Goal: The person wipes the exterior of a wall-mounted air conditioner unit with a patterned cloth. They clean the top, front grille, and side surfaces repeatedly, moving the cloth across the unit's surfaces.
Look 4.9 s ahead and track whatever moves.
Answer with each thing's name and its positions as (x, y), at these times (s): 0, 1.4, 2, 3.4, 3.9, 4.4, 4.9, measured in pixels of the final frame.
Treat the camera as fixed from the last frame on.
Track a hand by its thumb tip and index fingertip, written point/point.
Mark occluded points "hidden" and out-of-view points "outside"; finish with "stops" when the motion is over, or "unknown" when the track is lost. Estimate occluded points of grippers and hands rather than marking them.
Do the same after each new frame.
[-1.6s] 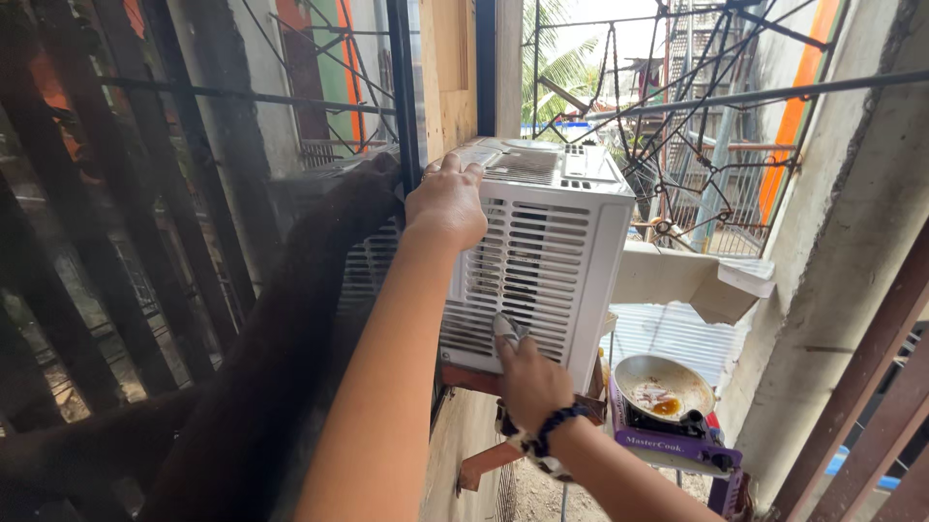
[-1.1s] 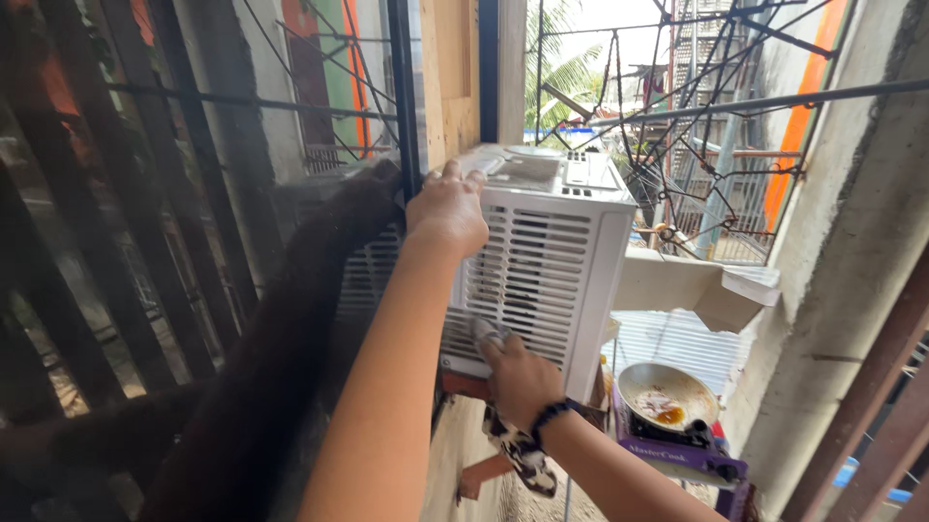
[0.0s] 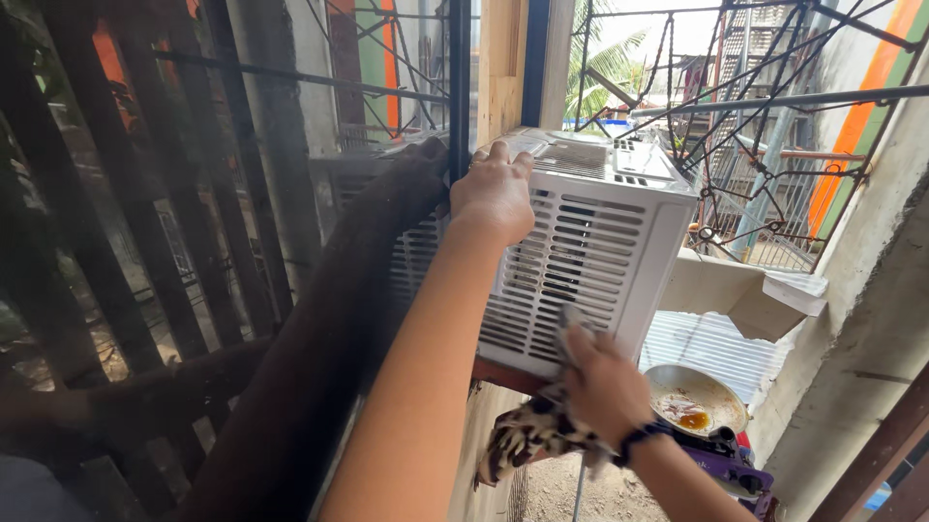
leopard-print cloth: (534, 428) (571, 427) (559, 422) (546, 397) (545, 391) (535, 387) (528, 377)
left hand: (511, 206)/(525, 155) (515, 218)/(526, 161) (514, 219)/(524, 161) (515, 227)/(522, 162) stops
right hand: (570, 366)/(568, 328) (573, 350)/(560, 318) (548, 342)/(542, 314) (580, 336)/(587, 306) (590, 335)/(591, 298) (547, 315)/(549, 273) (517, 311)/(520, 271)

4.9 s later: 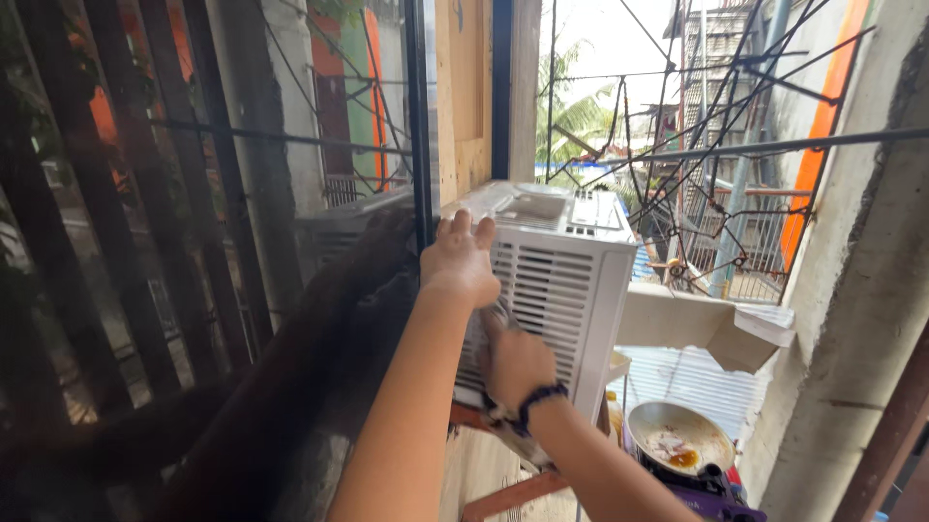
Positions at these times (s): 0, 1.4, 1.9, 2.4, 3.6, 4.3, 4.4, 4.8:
leopard-print cloth: (501, 418) (506, 434) (498, 427) (501, 436) (503, 441) (500, 465) (498, 459) (507, 462)
right hand: (488, 354)/(490, 316) (529, 370)/(516, 329) (515, 365)/(509, 321) (514, 383)/(508, 340) (520, 390)/(515, 345) (479, 391)/(478, 346) (492, 394)/(489, 357) (487, 389)/(486, 347)

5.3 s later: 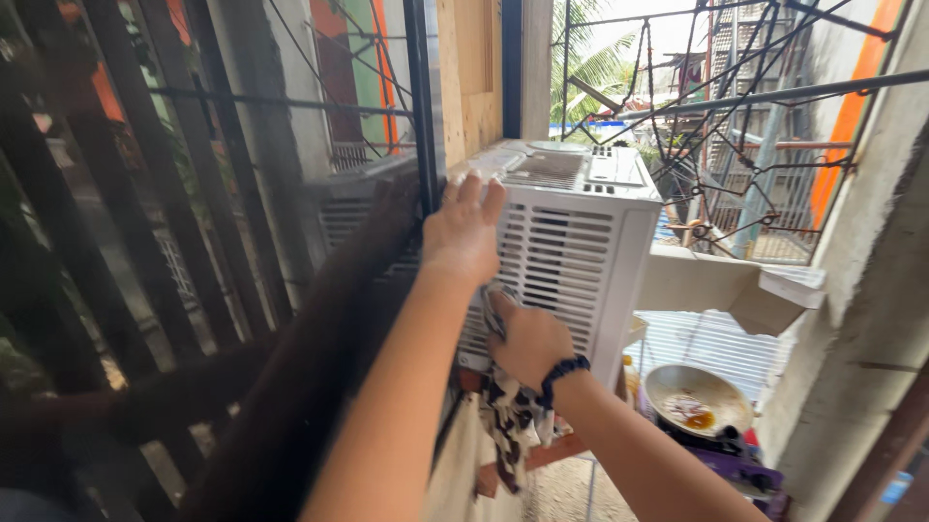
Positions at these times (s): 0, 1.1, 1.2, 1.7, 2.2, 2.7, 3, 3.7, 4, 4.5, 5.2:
leopard-print cloth: (511, 412) (533, 413) (530, 415) (518, 432) (491, 393) (511, 401) (507, 405) (539, 399) (507, 389) (524, 388) (547, 379)
left hand: (482, 248)/(496, 184) (480, 241)/(493, 188) (476, 239)/(489, 190) (477, 232)/(492, 188) (481, 222)/(498, 178) (475, 214)/(497, 173) (477, 215)/(497, 176) (476, 210)/(491, 177) (472, 210)/(491, 176) (473, 211)/(492, 180) (479, 214)/(497, 178)
right hand: (495, 339)/(497, 296) (508, 342)/(503, 299) (520, 345)/(516, 309) (528, 375)/(522, 339) (505, 345)/(510, 296) (519, 345)/(521, 297) (502, 336)/(504, 287) (534, 339)/(521, 290) (495, 333)/(490, 288) (502, 325)/(495, 274) (540, 313)/(532, 264)

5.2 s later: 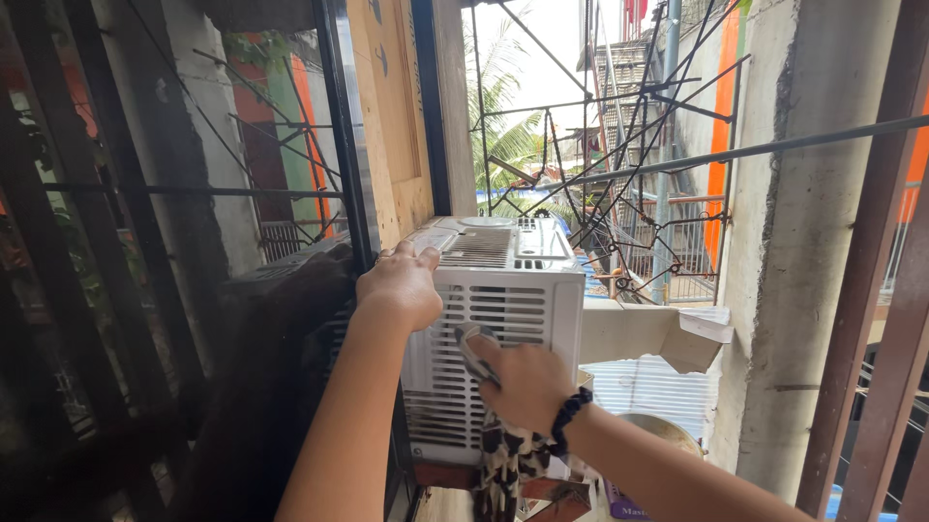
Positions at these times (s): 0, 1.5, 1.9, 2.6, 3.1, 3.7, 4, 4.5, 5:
leopard-print cloth: (505, 455) (476, 447) (468, 445) (469, 455) (471, 325) (483, 472) (472, 451) (445, 496) (452, 471)
right hand: (490, 386)/(476, 338) (463, 374)/(451, 324) (455, 381)/(445, 328) (465, 397)/(465, 344) (460, 387)/(473, 339) (450, 372)/(446, 346) (473, 371)/(471, 324) (453, 439)/(446, 418) (436, 386)/(428, 366)

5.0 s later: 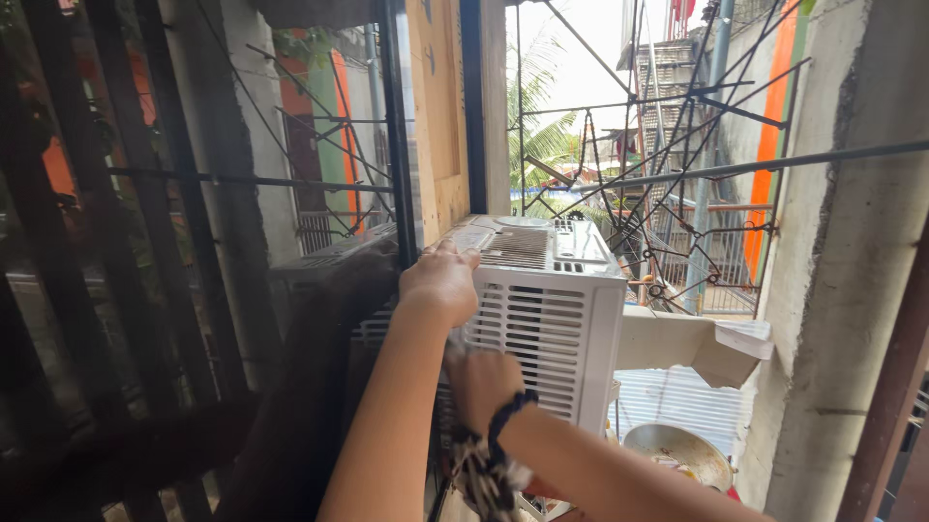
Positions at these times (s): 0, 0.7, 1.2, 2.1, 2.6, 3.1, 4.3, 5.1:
leopard-print cloth: (479, 470) (497, 517) (483, 517) (502, 515) outside outside outside outside
right hand: (466, 384)/(459, 363) (481, 471)/(475, 412) (455, 460)/(452, 410) (464, 465)/(477, 410) (479, 469)/(466, 424) (485, 471)/(476, 444) (502, 477)/(486, 439) (467, 468)/(448, 432)

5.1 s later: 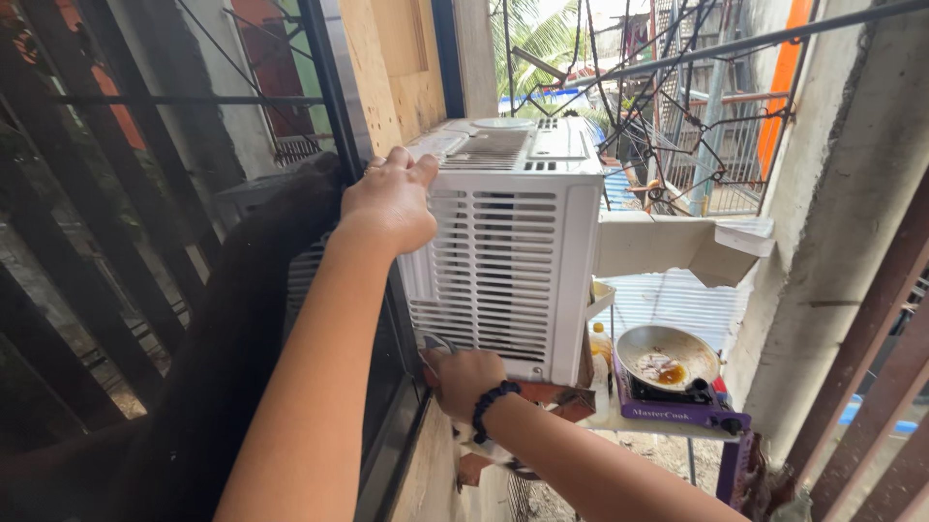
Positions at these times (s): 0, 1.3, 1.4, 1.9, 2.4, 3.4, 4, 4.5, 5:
leopard-print cloth: (491, 449) (445, 453) (462, 447) (465, 454) (461, 454) (567, 465) (558, 454) (524, 459) (536, 457)
left hand: (410, 209)/(428, 163) (410, 212)/(428, 162) (411, 214)/(428, 159) (413, 214)/(432, 158) (413, 216)/(432, 161) (415, 217)/(430, 164) (412, 219)/(429, 166) (419, 222)/(433, 166) (430, 222)/(439, 162)
right hand: (445, 382)/(426, 349) (434, 388)/(420, 353) (460, 394)/(441, 356) (450, 401)/(441, 370) (433, 391)/(426, 363) (556, 416)/(539, 374) (553, 410)/(544, 372) (559, 408)/(548, 367) (536, 408)/(533, 367)

